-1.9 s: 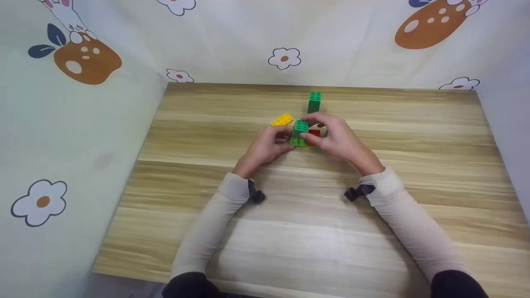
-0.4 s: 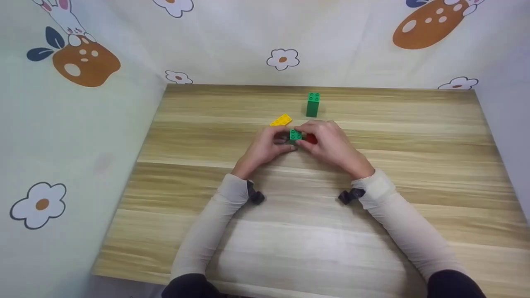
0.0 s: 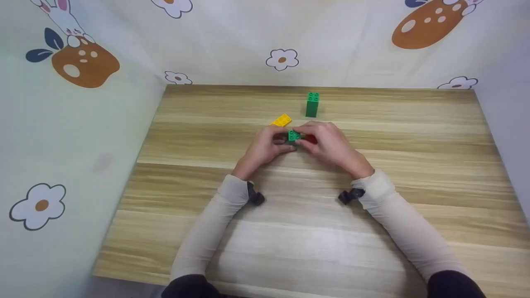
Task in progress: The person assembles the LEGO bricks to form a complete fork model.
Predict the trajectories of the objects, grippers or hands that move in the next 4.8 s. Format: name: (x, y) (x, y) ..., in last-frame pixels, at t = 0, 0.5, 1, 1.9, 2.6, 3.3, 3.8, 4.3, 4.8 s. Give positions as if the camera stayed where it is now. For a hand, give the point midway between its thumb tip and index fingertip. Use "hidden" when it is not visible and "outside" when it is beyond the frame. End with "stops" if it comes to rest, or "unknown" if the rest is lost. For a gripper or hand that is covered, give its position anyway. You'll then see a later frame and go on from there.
green square brick: (294, 137) (294, 138) (294, 137) (295, 136) (295, 136) (295, 136) (295, 136) (297, 136) (301, 122)
lime plate with red and green bricks: (311, 139) (311, 139) (311, 139) (311, 139) (311, 139) (311, 139) (311, 139) (315, 139) (319, 126)
yellow flat plate: (282, 121) (282, 121) (282, 121) (282, 121) (282, 121) (281, 123) (280, 122) (284, 126) (299, 138)
left hand: (293, 144) (293, 145) (293, 145) (291, 146) (288, 141) (273, 129) (273, 129) (275, 131) (288, 141)
right hand: (291, 138) (290, 139) (290, 139) (326, 145) (328, 148) (328, 147) (328, 148) (330, 145) (335, 134)

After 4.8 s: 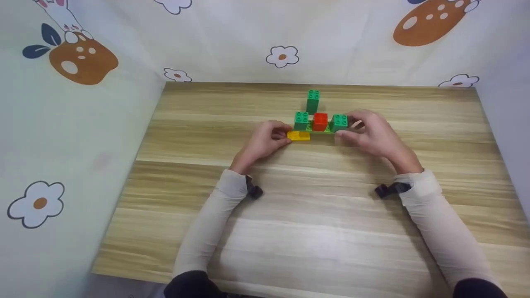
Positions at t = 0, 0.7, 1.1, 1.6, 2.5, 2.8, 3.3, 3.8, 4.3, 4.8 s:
green square brick: (301, 120) (300, 118) (296, 124) (295, 131) stops
lime plate with red and green bricks: (320, 124) (319, 123) (315, 128) (313, 135) stops
yellow flat plate: (299, 136) (310, 143) (311, 148) stops
right hand: (336, 132) (336, 132) (332, 135) (328, 141) (326, 145) stops

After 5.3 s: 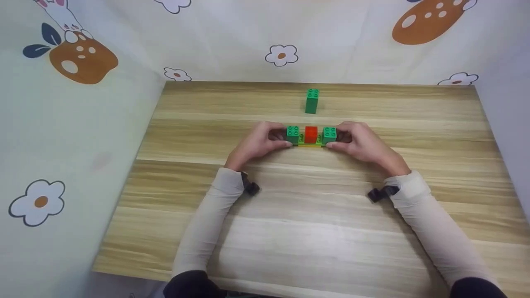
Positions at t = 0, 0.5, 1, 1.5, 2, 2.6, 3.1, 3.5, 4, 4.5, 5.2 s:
green square brick: (292, 134) (292, 134) (292, 135) (292, 134) (295, 134) (295, 135) (295, 135) (295, 135) (295, 135) (295, 135) (303, 127)
lime plate with red and green bricks: (311, 137) (311, 136) (310, 137) (311, 138) (312, 137) (312, 137) (312, 137) (312, 137) (312, 137) (312, 137) (321, 130)
yellow flat plate: (310, 147) (310, 147) (310, 147) (310, 147) (310, 147) (310, 147) (310, 147) (310, 147) (310, 147) (310, 147) (319, 140)
tall green brick column: (311, 101) (311, 101) (311, 101) (311, 101) (311, 101) (311, 101) (311, 101) (311, 101) (312, 102) (307, 107) (304, 113)
left hand: (289, 144) (288, 144) (288, 145) (289, 144) (290, 144) (284, 138) (294, 114) (303, 102) (306, 102) (301, 107) (296, 118)
right hand: (324, 147) (325, 147) (326, 148) (326, 147) (327, 147) (328, 147) (329, 147) (328, 147) (328, 147) (328, 147) (336, 137)

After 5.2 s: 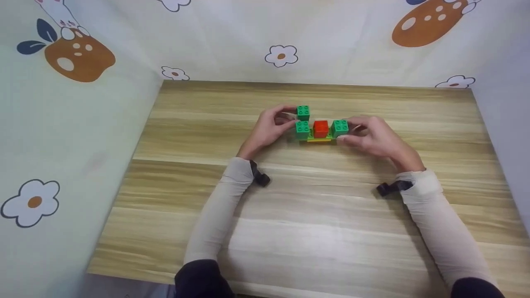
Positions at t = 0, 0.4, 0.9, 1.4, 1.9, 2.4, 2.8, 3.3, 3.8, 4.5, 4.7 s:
green square brick: (302, 128) (308, 117) (311, 106) (309, 106) (306, 107) (305, 110) stops
lime plate with red and green bricks: (320, 131) (328, 120) (331, 111) (330, 111) (326, 112) (324, 114) stops
yellow flat plate: (319, 141) (326, 131) (327, 122) (327, 123) (324, 124) (322, 126) stops
tall green brick column: (303, 114) (301, 121) (312, 128) (316, 132) stops
left hand: (295, 118) (296, 121) (305, 129) (307, 127) (297, 116) (295, 119) stops
right hand: (335, 138) (343, 129) (346, 121) (344, 119) (341, 121) (340, 124) stops

